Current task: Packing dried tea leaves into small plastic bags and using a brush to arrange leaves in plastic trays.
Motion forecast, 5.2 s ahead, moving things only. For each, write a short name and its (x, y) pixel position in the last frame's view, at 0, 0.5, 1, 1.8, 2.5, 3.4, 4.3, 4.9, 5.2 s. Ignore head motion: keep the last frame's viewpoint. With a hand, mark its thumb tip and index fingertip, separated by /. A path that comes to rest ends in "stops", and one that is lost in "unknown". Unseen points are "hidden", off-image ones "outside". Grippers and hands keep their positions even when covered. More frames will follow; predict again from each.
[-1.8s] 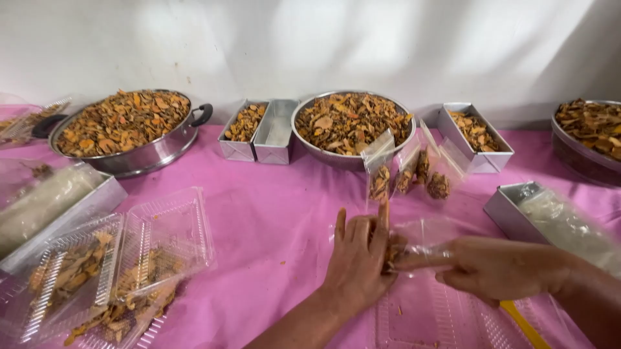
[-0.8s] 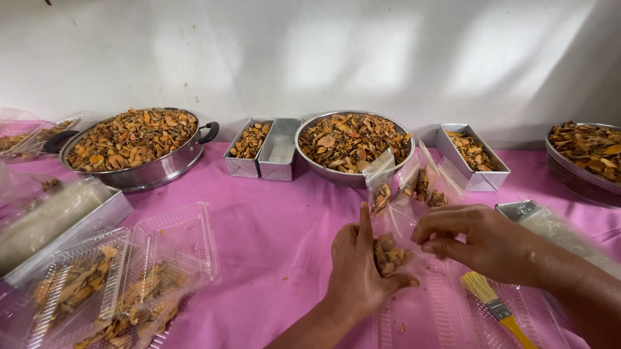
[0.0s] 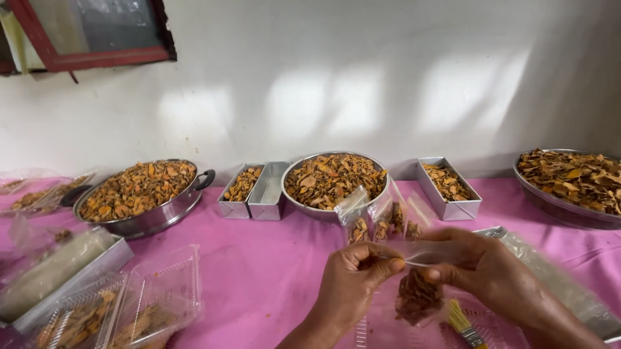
small zip bag of dried leaves: (420, 287) (434, 278) (421, 286) (407, 269) (416, 257) (404, 245) (399, 239) (430, 280) (457, 219)
left hand: (404, 266)/(401, 256) (419, 253)/(418, 245) (412, 259)/(410, 253) (395, 245)/(394, 239) (395, 248)/(394, 229) (378, 232)/(392, 216) (428, 279)/(357, 218) (422, 312)/(457, 264) (401, 253)/(420, 259)
right hand: (427, 276)/(419, 240) (435, 253)/(429, 255) (418, 264)/(414, 263) (433, 256)/(426, 252) (454, 238)/(445, 231) (436, 246)/(419, 254) (427, 266)/(413, 249) (452, 263)/(434, 224) (480, 226)/(487, 223)

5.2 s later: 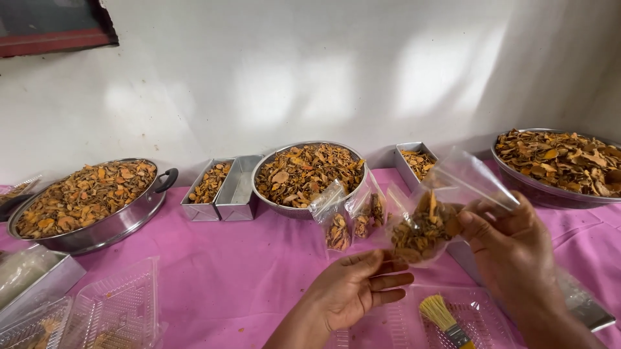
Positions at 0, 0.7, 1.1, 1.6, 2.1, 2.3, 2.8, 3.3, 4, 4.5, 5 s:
small zip bag of dried leaves: (441, 213) (446, 209) (475, 154) (408, 172) (398, 175) stops
yellow-handled brush: (454, 333) (454, 333) (454, 333) (454, 333) (454, 333) (454, 333) (449, 343) (416, 338) (386, 324) (411, 334) (432, 345)
empty clear clamshell tray: (409, 325) (409, 325) (409, 325) (409, 325) (409, 325) (409, 325) (402, 348) outside (293, 332) (238, 278) (239, 283)
left hand: (383, 252)/(404, 257) (402, 281)/(404, 239) (349, 308)/(357, 289) (333, 287)/(336, 220) (341, 298)/(343, 238) (348, 305)/(355, 249) outside outside outside (252, 312)/(259, 296) outside
right hand: (466, 219)/(473, 216) (474, 217)/(483, 211) (485, 146)/(499, 141) (414, 158)/(419, 156) (407, 163)/(419, 153) (440, 187)/(442, 169) outside/(449, 336) (418, 338)/(402, 320) (402, 341)/(382, 312) outside/(407, 320) outside/(408, 341)

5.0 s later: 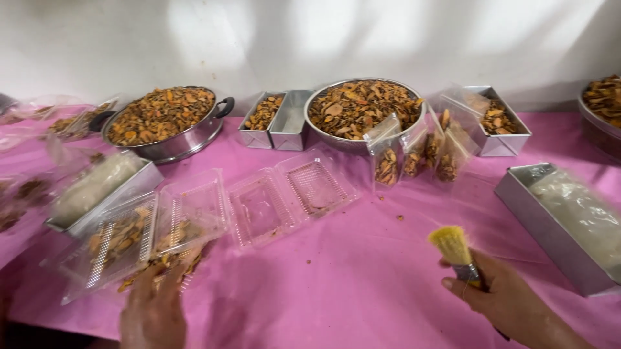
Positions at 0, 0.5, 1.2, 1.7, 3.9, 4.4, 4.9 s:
yellow-handled brush: (467, 273) (236, 286) (288, 218) (328, 245) (246, 332) (519, 341) (529, 277)
empty clear clamshell tray: (155, 228) (155, 228) (270, 176) stops
clear clamshell tray with dried leaves: (144, 252) (144, 252) (144, 252) (144, 252) (185, 296) (397, 299) (417, 264)
left hand: (174, 285)/(180, 264) (121, 322)/(138, 283) (116, 319)/(144, 278) (85, 276)/(58, 286) unknown
right hand: (445, 283)/(441, 270) (255, 282)/(220, 264) (299, 219)/(294, 213) (336, 243)/(326, 229) (278, 343)/(271, 334) outside/(490, 339) (512, 286)/(491, 276)

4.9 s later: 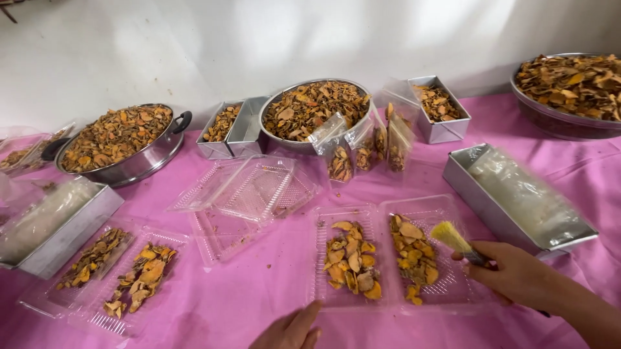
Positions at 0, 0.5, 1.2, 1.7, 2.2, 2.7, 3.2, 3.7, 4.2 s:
yellow-handled brush: (475, 257) (503, 269) (440, 249) (395, 261) (373, 263) (393, 267) (418, 243) (404, 224) (414, 212)
clear clamshell tray with dried leaves: (381, 257) (404, 264) (404, 266) (400, 273) (397, 270) stops
left hand: (324, 336)/(320, 296) (358, 249)/(369, 239) (340, 262)/(346, 264) (313, 230)/(326, 235) (337, 233)/(340, 216) (333, 230)/(343, 219) (332, 228)/(337, 211) (344, 278)/(348, 282) (338, 238)/(346, 239)
right hand: (467, 267)/(450, 259) (504, 284)/(476, 272) (453, 260)/(432, 243) (444, 269)/(402, 264) (414, 260)/(363, 253) (439, 271)/(405, 272) (446, 248)/(417, 230) (408, 220)/(384, 201) (427, 211)/(401, 206)

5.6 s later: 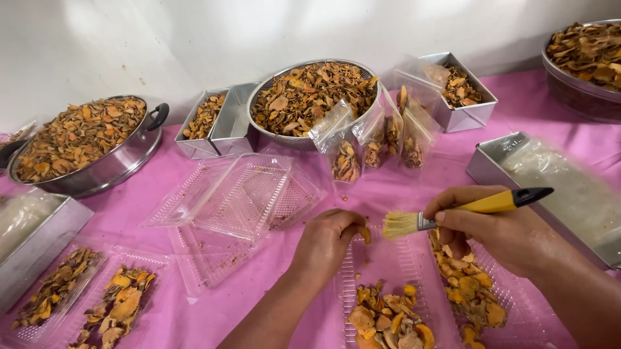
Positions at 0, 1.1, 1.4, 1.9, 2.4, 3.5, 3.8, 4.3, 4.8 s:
yellow-handled brush: (461, 211) (476, 207) (477, 206) (460, 257) (475, 221) (466, 220) (472, 216) (474, 216) (480, 216)
left hand: (361, 228)/(366, 225) (380, 317)/(391, 318) (380, 318)/(381, 327) (366, 257)/(365, 215) (372, 238)/(369, 227) (349, 253)/(352, 250) (376, 286)/(384, 283) (392, 323)/(397, 334) (386, 260)/(386, 248)
right hand: (439, 217)/(427, 222) (448, 210)/(435, 211) (448, 211)/(434, 211) (432, 270)/(418, 265) (447, 225)/(431, 213) (439, 224)/(426, 230) (444, 219)/(430, 220) (445, 220)/(430, 221) (479, 223)/(460, 223)

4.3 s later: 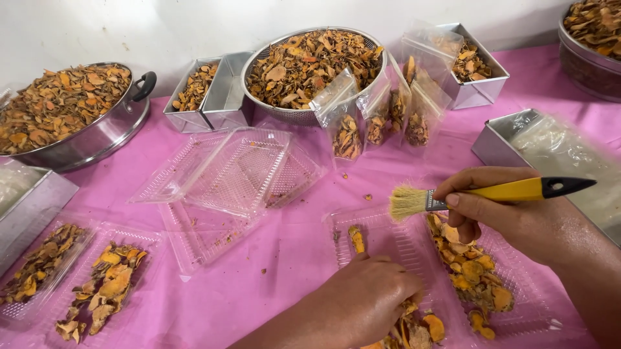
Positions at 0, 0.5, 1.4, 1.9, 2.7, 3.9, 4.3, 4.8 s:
yellow-handled brush: (482, 195) (495, 193) (484, 194) (484, 195) (486, 214) (484, 188) stops
left hand: (391, 301)/(396, 312) (388, 239)/(389, 227) (359, 251)/(362, 236) (391, 284)/(397, 291) (365, 207)/(362, 182) (349, 226)/(351, 230) (409, 295)/(408, 289) (376, 287)/(380, 302)
right hand: (451, 198)/(435, 200) (494, 200)/(473, 200) (456, 200)/(441, 202) (454, 199)/(439, 201) (458, 224)/(438, 224) (465, 194)/(447, 199) (462, 190)/(446, 194) (462, 189)/(445, 193)

